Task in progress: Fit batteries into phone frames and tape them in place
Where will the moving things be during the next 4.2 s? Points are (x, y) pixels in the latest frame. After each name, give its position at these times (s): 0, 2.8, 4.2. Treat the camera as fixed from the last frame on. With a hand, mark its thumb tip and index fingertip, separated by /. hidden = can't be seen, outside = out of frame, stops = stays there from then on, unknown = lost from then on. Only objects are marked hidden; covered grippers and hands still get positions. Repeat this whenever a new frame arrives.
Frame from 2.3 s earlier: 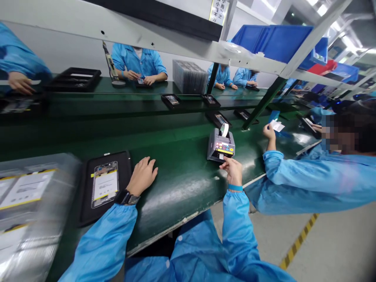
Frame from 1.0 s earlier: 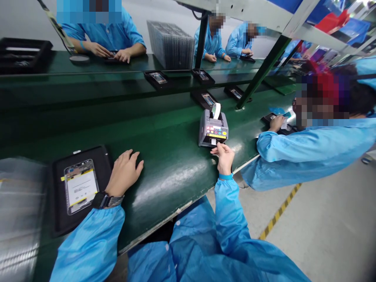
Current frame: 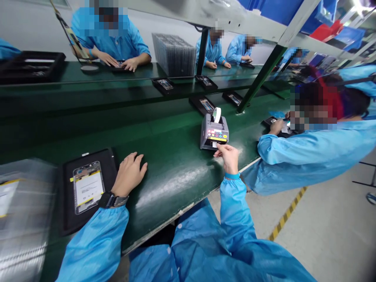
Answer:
left hand: (145, 163)/(142, 156) (147, 161)/(148, 154) (146, 155)/(146, 153)

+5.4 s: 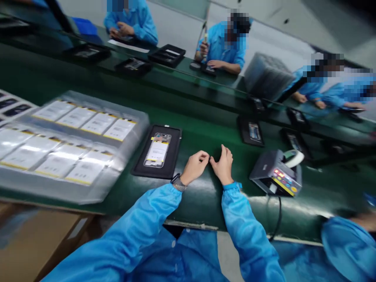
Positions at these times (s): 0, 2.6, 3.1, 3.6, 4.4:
phone frame: (254, 132) hidden hidden (194, 162) (217, 148)
white battery with yellow edges: (31, 152) (35, 149) (41, 150) (116, 129) (203, 151)
left hand: (208, 158)/(210, 158) (49, 154)/(37, 151) (53, 144)/(26, 151) (113, 130)/(107, 129) (201, 150)/(193, 145)

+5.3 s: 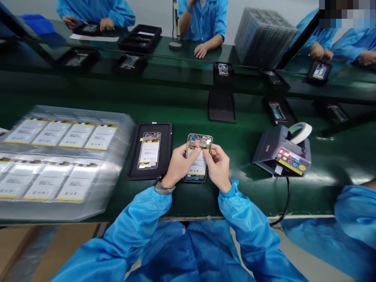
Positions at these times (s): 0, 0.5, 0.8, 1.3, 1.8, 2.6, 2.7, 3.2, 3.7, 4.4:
phone frame: (197, 158) (199, 162) (199, 165) (201, 158) (199, 157) (201, 153) (202, 153) (203, 153) (203, 154) (205, 158)
white battery with yellow edges: (197, 162) (198, 166) (199, 169) (202, 160) (200, 160) (202, 156) (202, 157) (204, 157) (204, 156) (205, 162)
small piece of white tape: (278, 169) (278, 169) (278, 169) (278, 169) (278, 169) (266, 173) (238, 173) (211, 171) (208, 171) hidden
right hand: (204, 151)/(204, 147) (204, 153)/(206, 154) (205, 154)/(207, 155) (270, 172)/(267, 174) (279, 168)/(276, 174) (264, 173)/(263, 175) (242, 175)/(241, 176) (211, 170)/(212, 173) (210, 169)/(214, 172) (207, 169)/(209, 171)

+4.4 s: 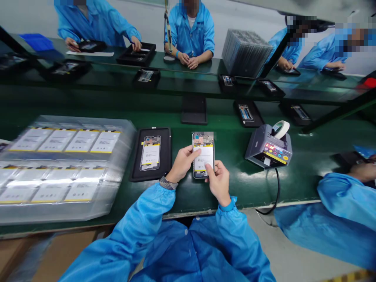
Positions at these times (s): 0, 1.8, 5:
phone frame: (203, 155) (187, 105) (169, 105)
phone frame: (246, 113) (246, 113) (198, 139)
white battery with yellow edges: (203, 158) (188, 107) (169, 107)
white battery with yellow edges: (52, 186) (52, 186) (20, 148)
left hand: (203, 150)/(204, 149) (191, 105)/(182, 102) (11, 147)/(7, 148)
right hand: (205, 164)/(207, 167) (207, 149)/(204, 152) (203, 148)/(204, 142)

